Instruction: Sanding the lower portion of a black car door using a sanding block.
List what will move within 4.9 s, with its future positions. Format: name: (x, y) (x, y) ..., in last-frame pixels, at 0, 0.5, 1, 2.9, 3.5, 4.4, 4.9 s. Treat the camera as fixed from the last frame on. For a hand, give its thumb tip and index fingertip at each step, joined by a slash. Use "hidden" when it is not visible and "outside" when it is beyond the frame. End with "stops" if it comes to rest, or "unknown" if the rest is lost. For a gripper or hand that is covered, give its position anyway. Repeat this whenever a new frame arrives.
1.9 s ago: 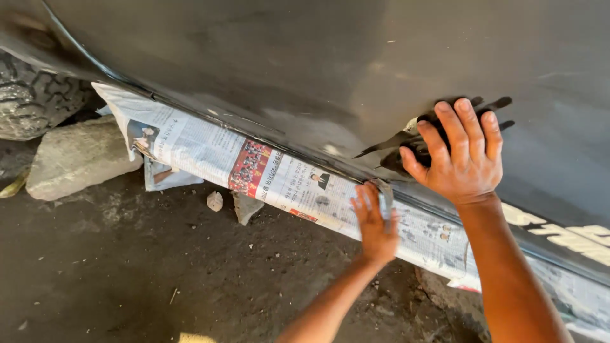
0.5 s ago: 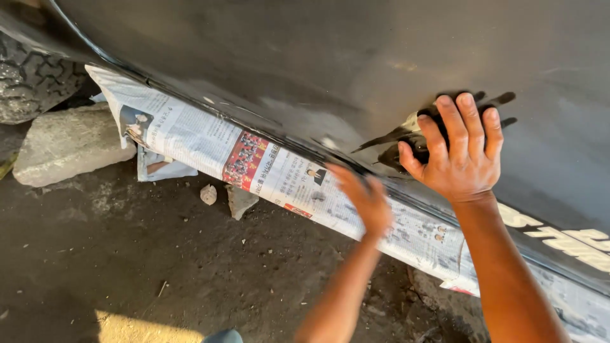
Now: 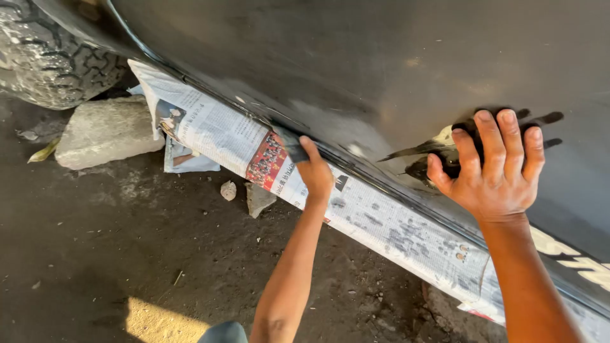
small gray sanding block: (291, 145) (366, 181) (370, 178) (290, 152) (367, 189) (389, 217) (383, 217)
left hand: (326, 149)/(323, 149) (361, 172)/(324, 160) (373, 180)/(339, 162) (302, 153)/(275, 130) (367, 178)/(336, 159) (399, 215)/(410, 204) (386, 210)/(401, 204)

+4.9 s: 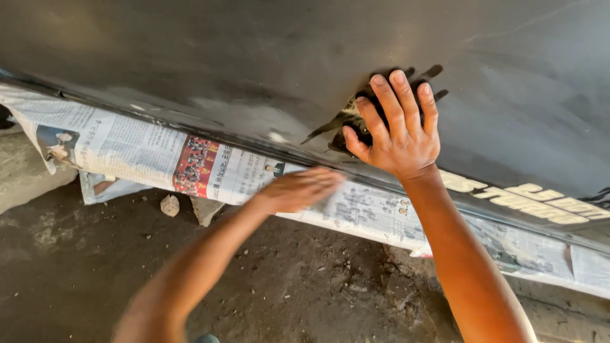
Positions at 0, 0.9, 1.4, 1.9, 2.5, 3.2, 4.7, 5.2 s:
small gray sanding block: (329, 198) (365, 205) (394, 216) (351, 205) (199, 164) (172, 128) (166, 115) (194, 132)
left hand: (329, 191)/(343, 180) (365, 210)/(376, 189) (385, 214)/(402, 200) (347, 198)/(355, 190) (188, 167)/(195, 138) (191, 120)/(219, 127) (180, 122)/(176, 113) (205, 121)/(227, 129)
right hand: (351, 123)/(364, 97) (353, 128)/(364, 97) (351, 126)/(365, 97) (351, 126)/(364, 97) (353, 128)/(365, 97) (359, 128)/(379, 102) (402, 127)/(420, 100) (383, 131)/(406, 102)

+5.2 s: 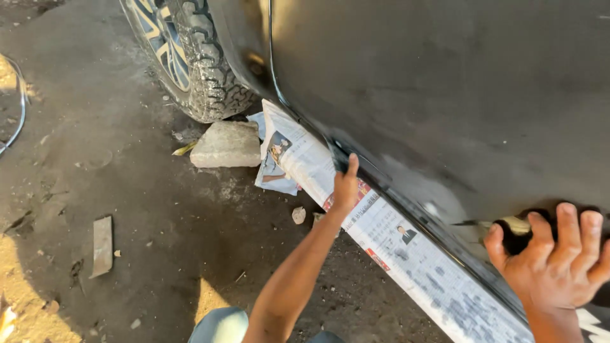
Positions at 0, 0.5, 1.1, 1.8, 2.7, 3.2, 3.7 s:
small gray sanding block: (340, 157) (318, 141) (329, 147) (333, 154) (299, 120) (287, 130) (335, 170)
left hand: (353, 154)/(362, 166) (334, 136)/(338, 139) (334, 140)/(313, 129) (339, 150)/(319, 137) (316, 123)/(298, 115) (291, 130)/(297, 137) (341, 161)/(333, 158)
right hand: (502, 230)/(539, 217) (516, 226)/(544, 216) (505, 228)/(537, 218) (493, 219)/(522, 204) (493, 221)/(523, 206) (491, 216)/(523, 202) (485, 218)/(513, 202)

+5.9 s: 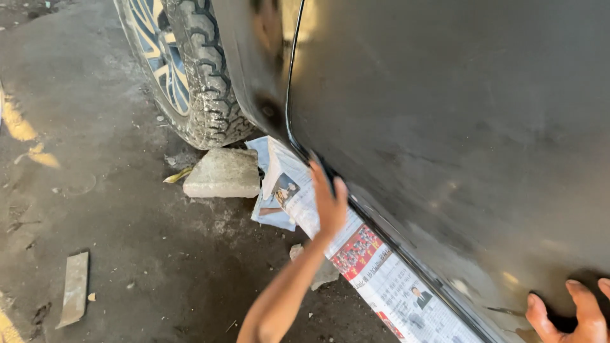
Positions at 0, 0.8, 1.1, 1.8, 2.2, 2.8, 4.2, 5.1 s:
small gray sanding block: (327, 175) (341, 189) (320, 168) (323, 114) (324, 116) (298, 79) (301, 137) (321, 152)
left hand: (340, 178)/(314, 161) (345, 181)/(321, 166) (328, 168)/(307, 155) (318, 109)/(296, 69) (319, 110)/(302, 65) (307, 70)/(297, 69) (313, 121)/(299, 131) (338, 170)/(317, 156)

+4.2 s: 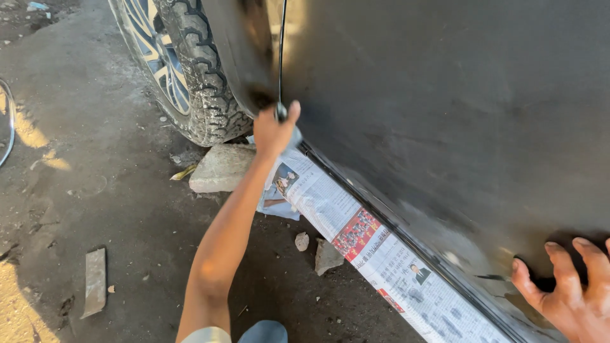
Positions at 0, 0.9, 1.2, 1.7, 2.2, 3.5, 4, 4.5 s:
small gray sanding block: (287, 124) (309, 137) (301, 132) (315, 156) (304, 167) (336, 171) (320, 149) (307, 148)
left hand: (297, 107)/(285, 118) (326, 154)/(305, 142) (320, 146)/(300, 134) (317, 164)/(313, 157) (302, 178)/(291, 185) (347, 173)/(326, 163) (335, 163)/(315, 151) (317, 146)/(318, 152)
right hand: (525, 260)/(555, 248) (546, 268)/(585, 260) (548, 275)/(585, 267) (540, 260)/(576, 251) (536, 265)/(570, 255) unknown

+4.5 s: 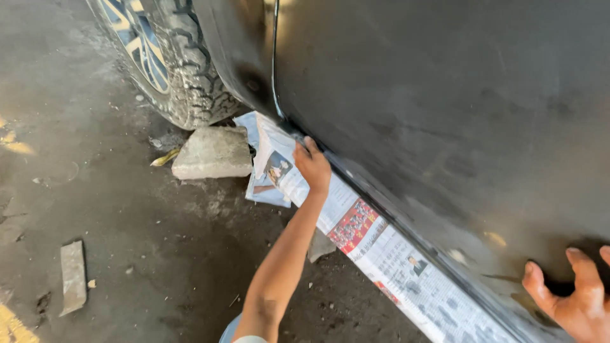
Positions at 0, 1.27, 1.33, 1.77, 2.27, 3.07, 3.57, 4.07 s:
small gray sanding block: (302, 144) (313, 149) (320, 158) (336, 177) (300, 141) (311, 161) (322, 161) (325, 158)
left hand: (313, 142)/(314, 148) (322, 143)/(312, 131) (326, 148)/(320, 138) (332, 164)/(322, 153) (310, 140)/(304, 130) (315, 155)/(303, 146) (334, 158)/(308, 148) (332, 157)/(312, 145)

